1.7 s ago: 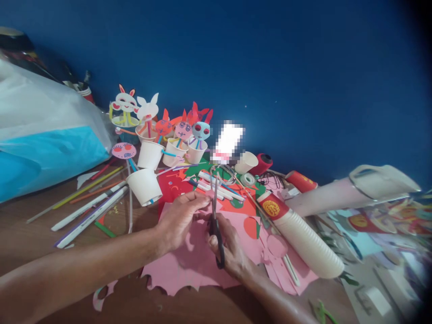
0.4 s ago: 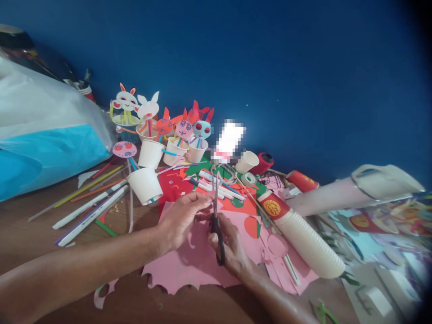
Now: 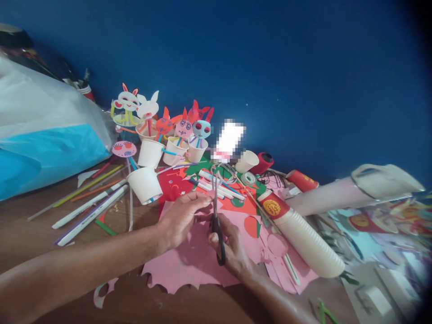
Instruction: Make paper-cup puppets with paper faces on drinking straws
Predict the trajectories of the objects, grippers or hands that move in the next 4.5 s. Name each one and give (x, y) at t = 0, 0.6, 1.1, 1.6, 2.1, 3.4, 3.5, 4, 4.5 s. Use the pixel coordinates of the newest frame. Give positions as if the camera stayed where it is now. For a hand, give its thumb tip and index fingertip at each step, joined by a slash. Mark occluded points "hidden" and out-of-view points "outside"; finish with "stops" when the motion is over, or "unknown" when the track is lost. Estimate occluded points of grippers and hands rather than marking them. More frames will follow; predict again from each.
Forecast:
small pink paper cutout: (212, 199) (211, 197) (209, 195) (207, 194) (206, 192) (206, 187) (205, 188) (206, 192) (206, 191)
left hand: (212, 199)/(208, 203) (211, 200)/(208, 202) (209, 198)/(208, 203) (208, 197)/(205, 202) (207, 196)/(204, 199) stops
right hand: (211, 234)/(205, 221) (211, 234)/(206, 221) (210, 234)/(207, 224) (211, 234)/(211, 228) (213, 234)/(209, 225) (217, 234)/(208, 227) (216, 234)/(208, 227) (222, 236)/(209, 225) (217, 238)/(208, 225)

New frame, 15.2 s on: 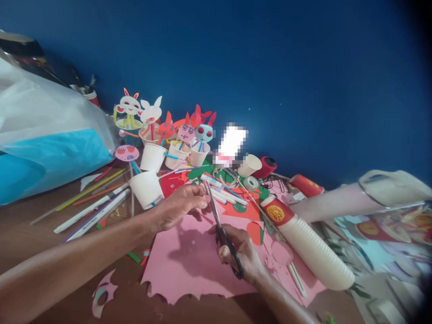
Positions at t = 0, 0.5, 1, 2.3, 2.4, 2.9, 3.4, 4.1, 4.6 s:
black-handled scissors: (219, 227) (219, 227) (218, 227) (245, 213) (248, 211) (236, 213) (220, 220) stops
small pink paper cutout: (207, 199) (206, 199) (205, 199) (219, 232) (221, 229) (216, 218) (210, 200) stops
left hand: (207, 205)/(205, 202) (206, 205)/(205, 202) (203, 205)/(204, 203) (216, 241)/(219, 240) (220, 237)/(221, 235) (219, 216)/(216, 218) (211, 203)/(210, 202) stops
right hand: (215, 248)/(209, 234) (215, 249)/(209, 236) (214, 249)/(208, 236) (222, 232)/(228, 216) (225, 229)/(231, 214) (217, 234)/(223, 217) (217, 236)/(213, 223) stops

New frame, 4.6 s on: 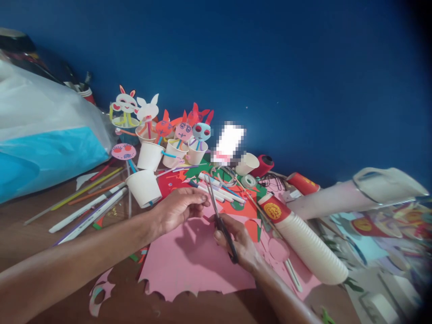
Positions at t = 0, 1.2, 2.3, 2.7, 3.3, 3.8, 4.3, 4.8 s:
right hand: (213, 235)/(210, 222) (212, 234)/(212, 232) (211, 234)/(209, 231) (211, 234)/(208, 230) (210, 237)/(208, 230) (211, 233)/(212, 233) (213, 234)/(209, 230) (214, 234)/(210, 229)

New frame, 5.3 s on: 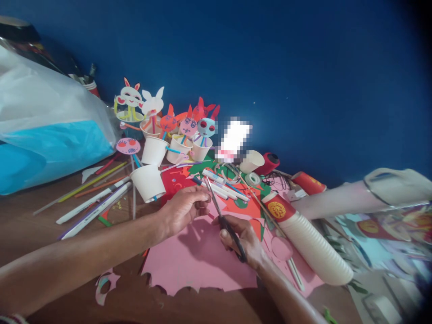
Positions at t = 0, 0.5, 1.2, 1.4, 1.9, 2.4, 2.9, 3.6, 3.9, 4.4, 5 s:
black-handled scissors: (221, 218) (222, 218) (228, 221) (232, 220) (219, 220) (222, 220) (215, 223) (213, 232) stops
small pink paper cutout: (210, 193) (209, 194) (210, 197) (211, 195) (207, 183) (209, 189) (203, 197) (218, 243) (217, 226) (214, 224) (215, 223)
left hand: (210, 199)/(209, 195) (208, 198)/(208, 195) (211, 201)/(208, 199) (211, 199)/(209, 198) (205, 183)/(206, 184) (211, 193)/(210, 191) (206, 200)/(206, 199) (215, 244)/(223, 251) (214, 233)/(220, 233) (214, 226)/(214, 226) (214, 224)/(213, 228)
right hand: (219, 232)/(213, 226) (218, 235)/(214, 226) (225, 236)/(221, 230) (229, 234)/(227, 230) (231, 232)/(226, 212) (233, 232)/(226, 212) (231, 234)/(222, 214) (224, 241)/(217, 231) (226, 226)/(219, 227) (220, 228)/(216, 228) (218, 226)/(218, 229)

